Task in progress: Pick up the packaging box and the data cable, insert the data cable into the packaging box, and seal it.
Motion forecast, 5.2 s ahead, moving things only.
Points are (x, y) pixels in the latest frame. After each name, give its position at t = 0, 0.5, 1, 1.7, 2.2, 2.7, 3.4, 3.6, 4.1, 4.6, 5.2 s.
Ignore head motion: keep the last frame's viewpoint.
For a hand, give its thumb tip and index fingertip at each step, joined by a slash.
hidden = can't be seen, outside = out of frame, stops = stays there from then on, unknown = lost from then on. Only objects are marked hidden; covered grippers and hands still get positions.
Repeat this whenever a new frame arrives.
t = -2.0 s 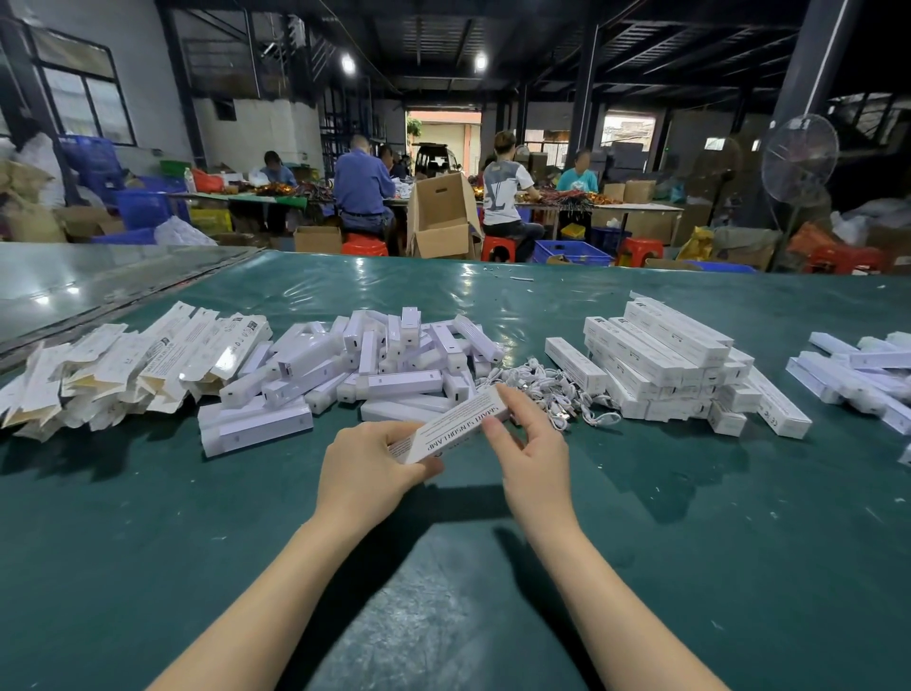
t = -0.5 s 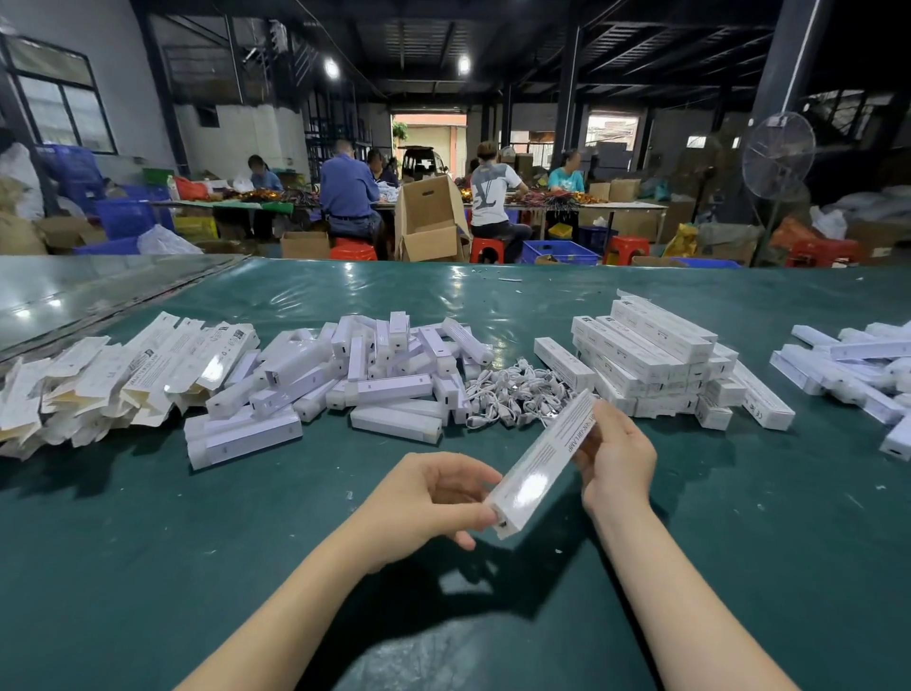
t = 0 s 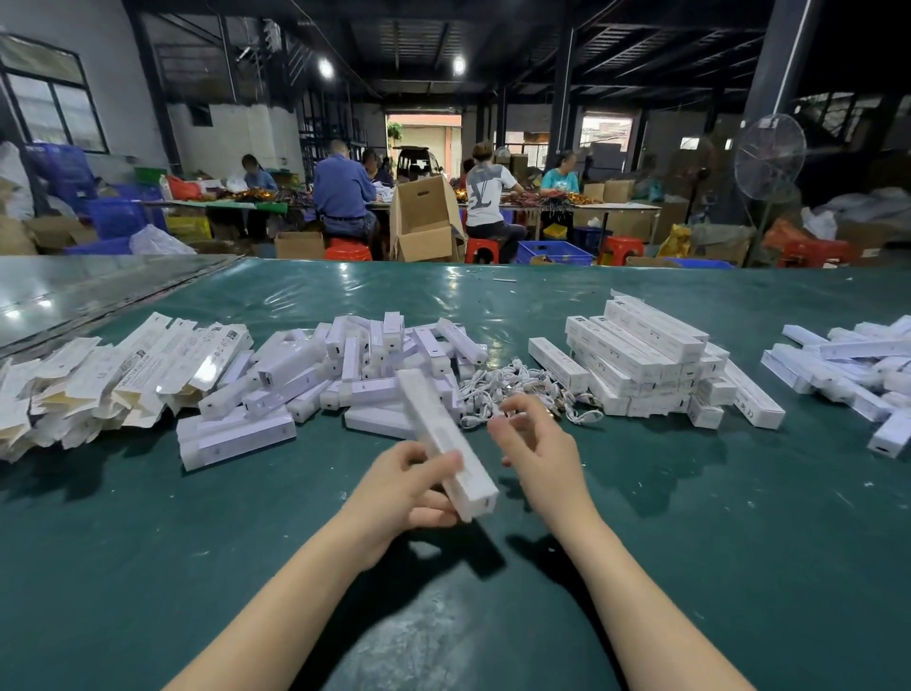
white packaging box: (446, 443) (452, 380) (631, 329) stops
white packaging box: (211, 359) (211, 359) (211, 359) (211, 359) (210, 357) (459, 319) (494, 426) (505, 416) (532, 411) (512, 417) (516, 428)
left hand: (458, 456)/(454, 459) (431, 434)/(420, 443) (434, 438)/(429, 443) (337, 411)/(324, 393) (239, 391)/(188, 411) (440, 383)/(414, 343) (457, 475)/(429, 488) (444, 479)/(429, 473) (456, 445)/(454, 437) (427, 446)/(418, 435) (438, 447)/(412, 425)
right hand: (479, 416)/(493, 411) (500, 409)/(524, 391) (643, 361)/(676, 339) (501, 472)/(487, 475) (498, 467)/(484, 469) (507, 402)/(492, 421) (491, 443)/(471, 442) (495, 448)/(473, 426) (507, 428)/(503, 406) (489, 427)/(484, 398) (493, 433)/(478, 422)

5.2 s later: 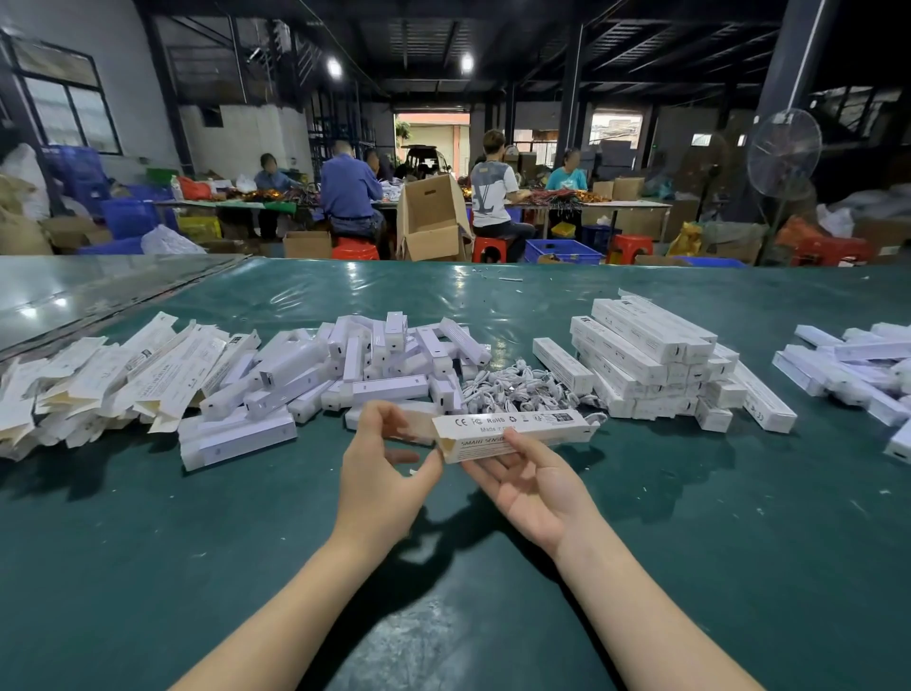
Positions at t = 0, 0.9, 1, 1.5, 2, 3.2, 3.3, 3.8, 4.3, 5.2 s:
white packaging box: (512, 432) (536, 434) (534, 435) (532, 431) (537, 436) (566, 443) (560, 437) (497, 438) (482, 466) (486, 462)
white stick lamp: (393, 425) (393, 425) (393, 425) (393, 425) (393, 425) (393, 425) (393, 425) (393, 425) (389, 430) (374, 450)
left hand: (436, 449)/(409, 427) (470, 474)/(489, 450) (467, 455)/(479, 454) (472, 468)/(459, 473) (460, 450)/(451, 447) (490, 479)/(487, 417) (473, 469)/(483, 421) (420, 457)/(403, 402) (393, 426)/(384, 406) (376, 454)/(390, 424)
right hand: (492, 436)/(477, 424) (519, 440)/(497, 426) (507, 432)/(494, 427) (505, 450)/(490, 431) (504, 433)/(489, 426) (522, 426)/(512, 417) (507, 428)/(499, 418) (515, 460)/(527, 437) (483, 453)/(499, 446) (487, 459)/(495, 439)

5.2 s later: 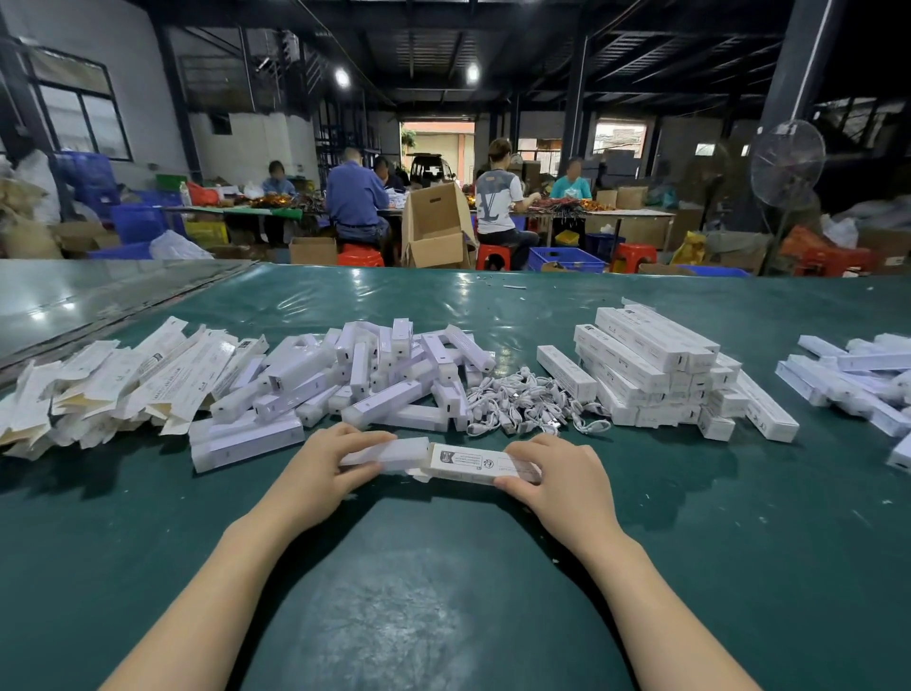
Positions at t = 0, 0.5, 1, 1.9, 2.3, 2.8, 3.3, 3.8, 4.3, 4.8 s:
white packaging box: (491, 467) (495, 459) (495, 461) (465, 449) (416, 438) (340, 493) (373, 506) (386, 512) (388, 500) (386, 502)
white stick lamp: (382, 454) (385, 434) (384, 457) hidden hidden hidden hidden hidden hidden hidden
coiled white data cable: hidden hidden hidden hidden hidden hidden (551, 428) (545, 435) (523, 461) (520, 468)
left hand: (383, 458)/(396, 429) (385, 443)/(390, 412) (387, 473)/(399, 443) (438, 436)/(419, 423) (392, 417)/(405, 408) (384, 453)/(412, 416) (433, 493)/(468, 470) (452, 498)/(488, 491) (435, 486)/(491, 490) (438, 502)/(491, 496)
right hand: (492, 465)/(499, 446) (499, 457)/(504, 438) (497, 461)/(503, 440) (470, 457)/(485, 440) (488, 434)/(486, 431) (514, 457)/(533, 431) (524, 449)/(529, 442) (522, 444)/(530, 447) (514, 472)/(512, 472) (507, 474)/(510, 454)

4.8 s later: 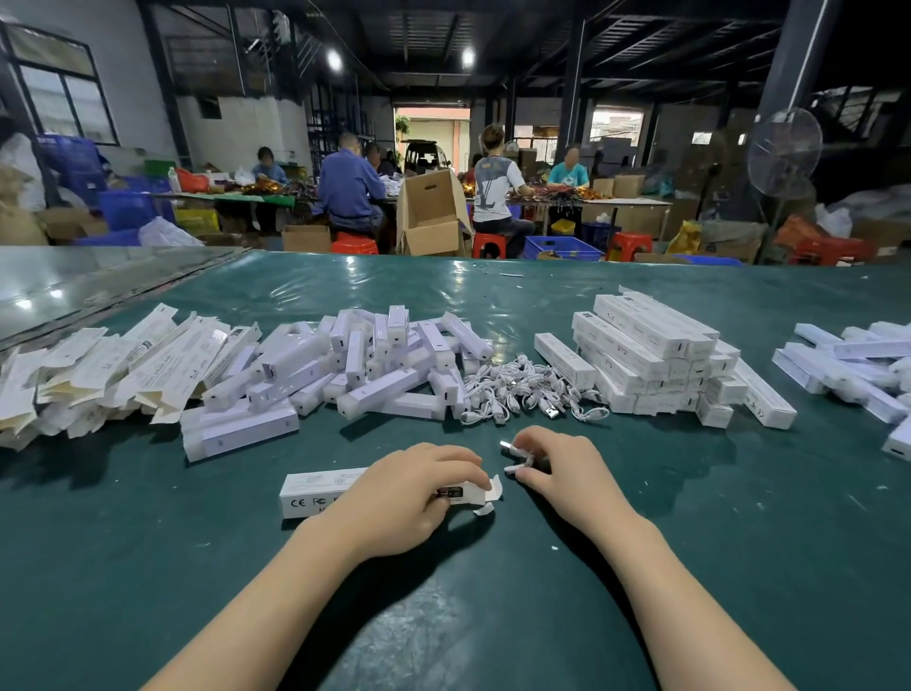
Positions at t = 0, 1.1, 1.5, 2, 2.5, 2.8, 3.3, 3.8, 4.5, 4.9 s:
white packaging box: (384, 490) (383, 486) (382, 486) (375, 484) (362, 485) (362, 478) (363, 470) (399, 470) (411, 459) (409, 466)
coiled white data cable: (520, 456) (489, 471) (494, 473) hidden hidden hidden hidden hidden hidden hidden
left hand: (437, 490)/(491, 484) (454, 492)/(472, 439) (458, 489)/(471, 442) (462, 482)/(473, 435) (465, 479)/(463, 459) (460, 471)/(456, 465) (455, 471)/(462, 450) (452, 480)/(442, 448) (464, 473)/(456, 436) (464, 477)/(453, 446)
right hand: (507, 462)/(509, 441) (481, 478)/(467, 470) (484, 491)/(466, 471) (470, 489)/(471, 463) (462, 491)/(462, 492) (453, 481)/(458, 468) (457, 495)/(460, 483) (489, 470)/(480, 463) (491, 432)/(510, 430) (488, 441)/(507, 446)

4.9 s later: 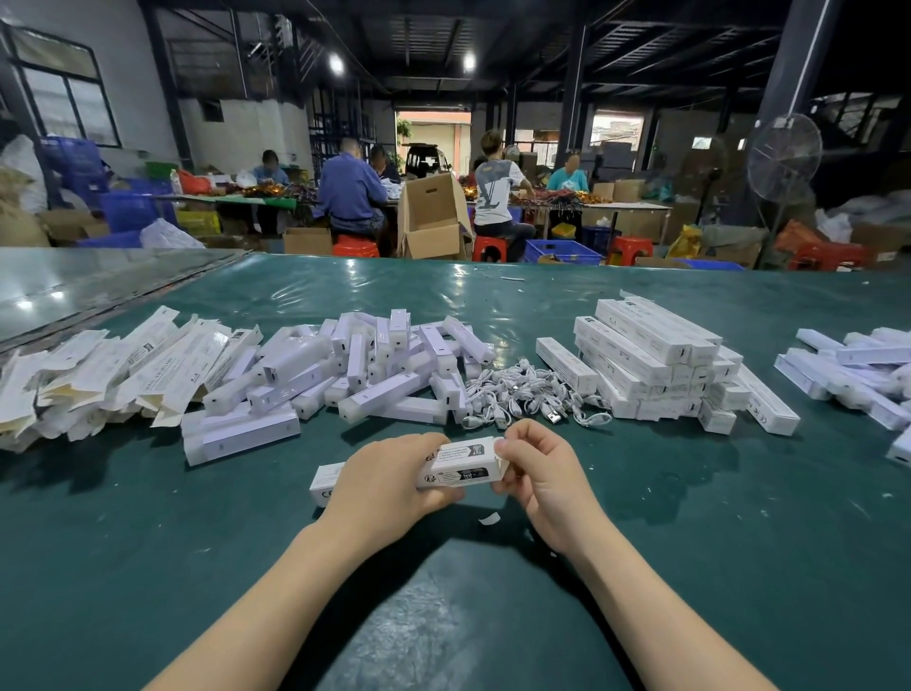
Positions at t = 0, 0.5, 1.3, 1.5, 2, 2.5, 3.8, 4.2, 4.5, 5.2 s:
white packaging box: (410, 472) (394, 449) (404, 453) (404, 453) (577, 323) (624, 328) (610, 327) stops
white packaging box: hidden hidden (185, 367) (185, 367) (185, 367) (185, 367) (185, 367) (192, 351) (314, 276) (556, 451)
left hand: (465, 483)/(454, 451) (451, 447)/(445, 412) (449, 457)/(416, 425) (448, 456)/(416, 425) (451, 477)/(456, 425) (471, 480)/(478, 454) (238, 401)/(199, 391) (210, 380)/(218, 382) (342, 367)/(319, 305) (482, 498)/(469, 457)
right hand: (489, 446)/(508, 452) (476, 424)/(469, 411) (482, 447)/(474, 421) (485, 443)/(469, 430) (603, 363)/(623, 368) (655, 357)/(653, 350) (524, 466)/(505, 463) (515, 465)/(497, 463) (474, 435)/(480, 426) (550, 430)/(539, 423)

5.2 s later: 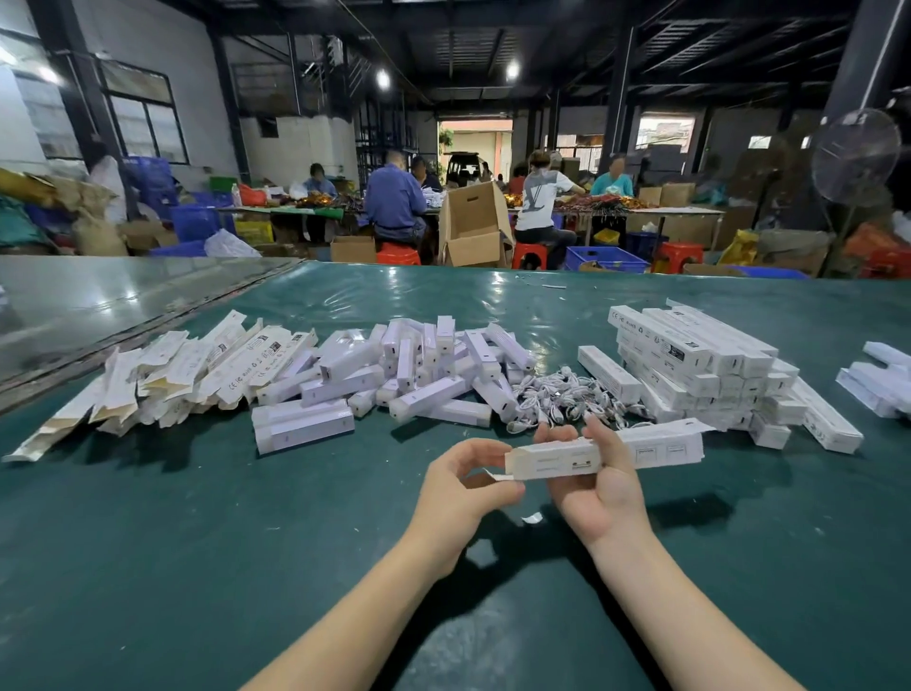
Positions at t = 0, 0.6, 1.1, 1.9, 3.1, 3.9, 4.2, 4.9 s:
white packaging box: (604, 453) (596, 436) (592, 444) (593, 446) (608, 451) (523, 449) (522, 450) (515, 466)
white stick lamp: (305, 430) (305, 430) (305, 430) (305, 430) (305, 430) (355, 405) (413, 424) (414, 447)
left hand: (527, 497)/(515, 458) (495, 452)/(495, 439) (506, 483)/(497, 461) (490, 460)/(482, 465) (497, 439)/(507, 409) (349, 414)/(352, 402) (401, 419)/(401, 420) (417, 440)/(411, 439)
right hand: (596, 435)/(584, 428) (548, 422)/(557, 413) (574, 419)/(549, 425) (540, 441)/(540, 421) (539, 439)/(534, 411) (542, 457)/(578, 452) (536, 449)/(594, 480) (528, 474)/(578, 487)

